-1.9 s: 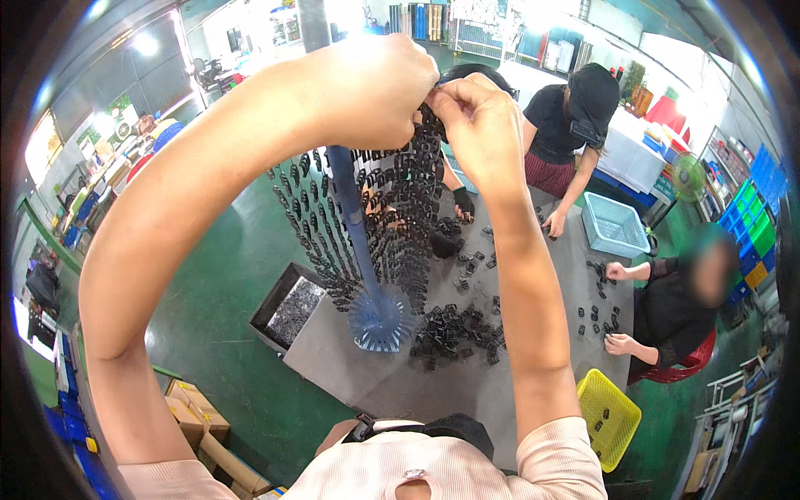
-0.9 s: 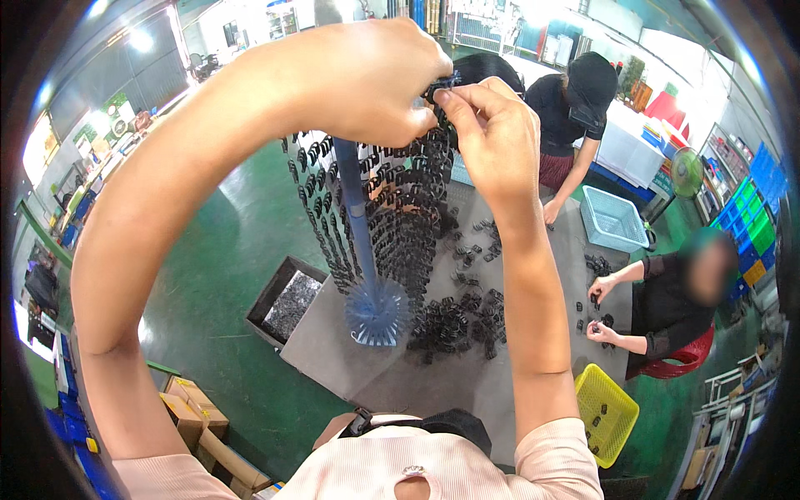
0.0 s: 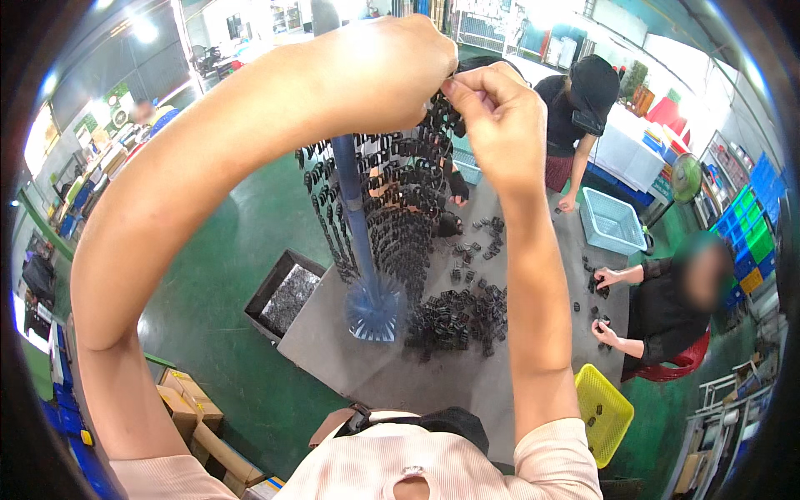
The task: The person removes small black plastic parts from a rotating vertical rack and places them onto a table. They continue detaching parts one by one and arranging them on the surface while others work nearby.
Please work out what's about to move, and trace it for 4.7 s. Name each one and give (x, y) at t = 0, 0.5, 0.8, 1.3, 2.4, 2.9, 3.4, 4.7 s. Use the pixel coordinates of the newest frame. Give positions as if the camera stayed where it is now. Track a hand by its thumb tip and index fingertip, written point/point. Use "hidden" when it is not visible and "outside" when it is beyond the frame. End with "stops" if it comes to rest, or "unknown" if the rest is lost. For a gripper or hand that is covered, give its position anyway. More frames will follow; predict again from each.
blue rack pole with toothed discs: (350, 190) (350, 192) (350, 191) (340, 187) (333, 193) (332, 183) (336, 187) (342, 188)
left hand: (400, 90)/(412, 77) (403, 97)/(434, 69) (395, 79)/(433, 65) (401, 91)/(418, 55) (360, 77)/(402, 52) (383, 91)/(388, 76) (406, 99)/(414, 61) (394, 87)/(410, 56)
right hand: (448, 97)/(456, 93) (480, 107)/(487, 98) (481, 104)/(482, 104) (441, 94)/(448, 91) (508, 103)/(508, 105) (416, 84)/(427, 78) (485, 98)/(490, 94) (484, 97)/(494, 88)

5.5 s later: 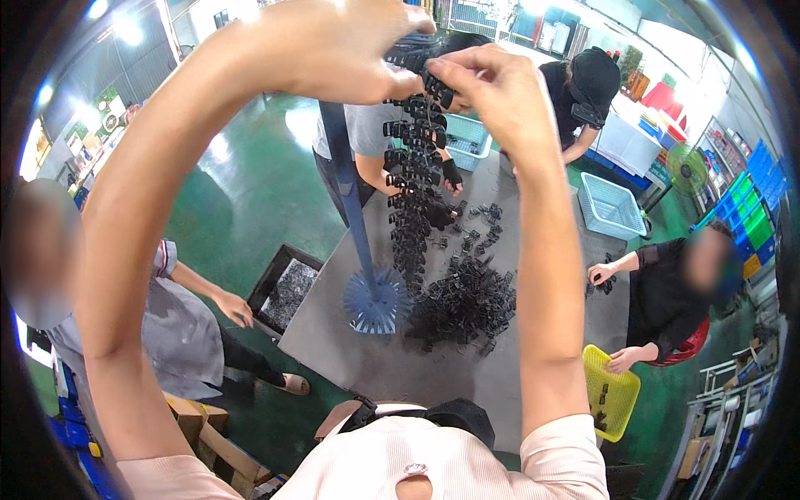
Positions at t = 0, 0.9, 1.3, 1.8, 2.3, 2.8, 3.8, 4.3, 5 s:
blue rack pole with toothed discs: (342, 169) (342, 153) (340, 165) (330, 163) (335, 165) (337, 166) (355, 200) (269, 193) (199, 191)
chain of black plastic buckles: hidden (427, 165) (495, 200) hidden hidden hidden hidden hidden hidden
chain of black plastic buckles: hidden hidden hidden hidden (416, 180) (416, 180) (428, 227) hidden hidden
left hand: (402, 74)/(410, 48) (392, 49)/(416, 36) (377, 61)/(399, 25) (374, 62)/(397, 43) (376, 62)/(398, 46) (377, 57)/(396, 40) (382, 46)/(389, 43) unknown
right hand: (445, 71)/(450, 69) (434, 47)/(440, 49) (498, 80)/(506, 76) (480, 63)/(482, 65) (416, 58)/(425, 61) (457, 73)/(460, 66) (458, 56)/(448, 63) (409, 160)/(411, 120) (166, 121)/(182, 134)

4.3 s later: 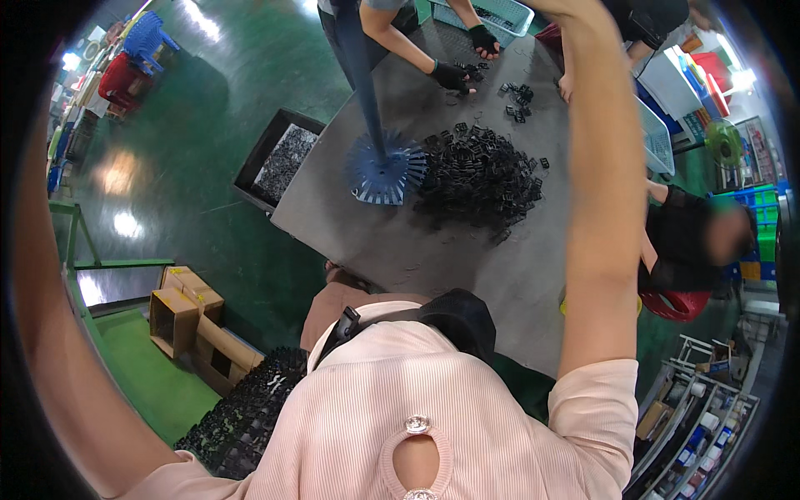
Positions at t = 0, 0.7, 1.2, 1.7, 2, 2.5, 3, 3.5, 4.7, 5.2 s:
blue rack pole with toothed discs: (235, 25) (159, 57) (90, 126) (80, 138) (70, 174) (80, 200) (83, 224) hidden hidden hidden

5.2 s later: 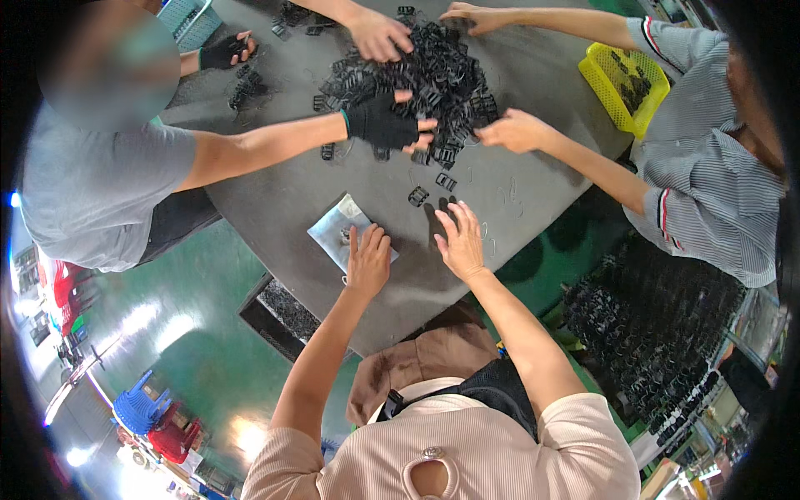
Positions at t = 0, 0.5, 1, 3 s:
left hand: (386, 251)/(387, 239) (385, 256)/(390, 245) (387, 260)/(393, 245) (347, 219)/(352, 186)
right hand: (438, 239)/(439, 213) (477, 187)/(506, 177) (415, 200)/(459, 175) (727, 418)/(730, 412)

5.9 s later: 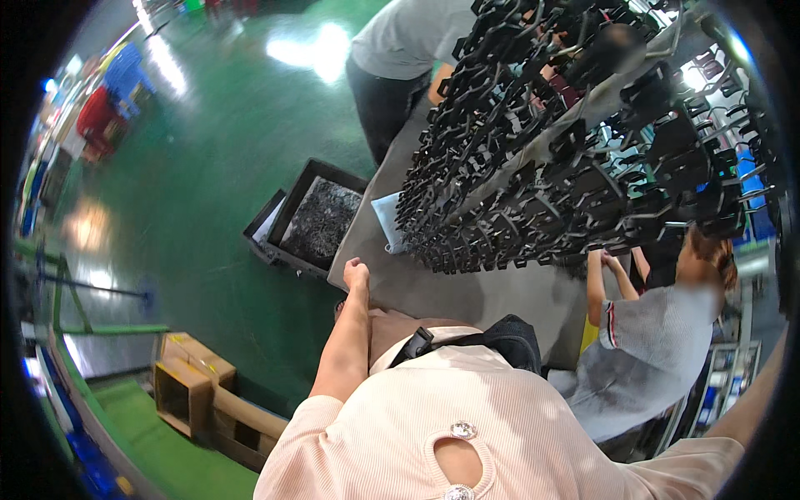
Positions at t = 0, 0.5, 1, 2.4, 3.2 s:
grey rack loaded with black parts: hidden hidden hidden (637, 20) (705, 57)
chain of black plastic clips: hidden hidden hidden (669, 66) (699, 86)
left hand: (359, 267)/(358, 259) (330, 273)/(330, 265) unknown

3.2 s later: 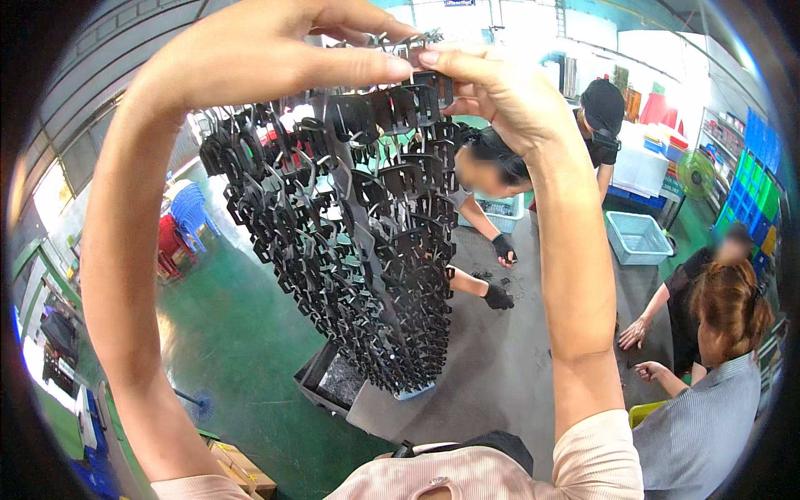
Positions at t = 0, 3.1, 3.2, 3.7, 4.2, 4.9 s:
grey rack loaded with black parts: (356, 219) hidden (345, 240) (343, 233) (335, 234) (336, 228)
chain of black plastic clips: (440, 212) (452, 355) stops
chain of black plastic clips: hidden hidden hidden (414, 224) (410, 222) (422, 209)
right hand: (429, 54)/(412, 57) (471, 309)/(475, 298) (484, 254)/(489, 242) (408, 67)/(376, 68) (396, 58)/(374, 76) (422, 62)/(402, 80)

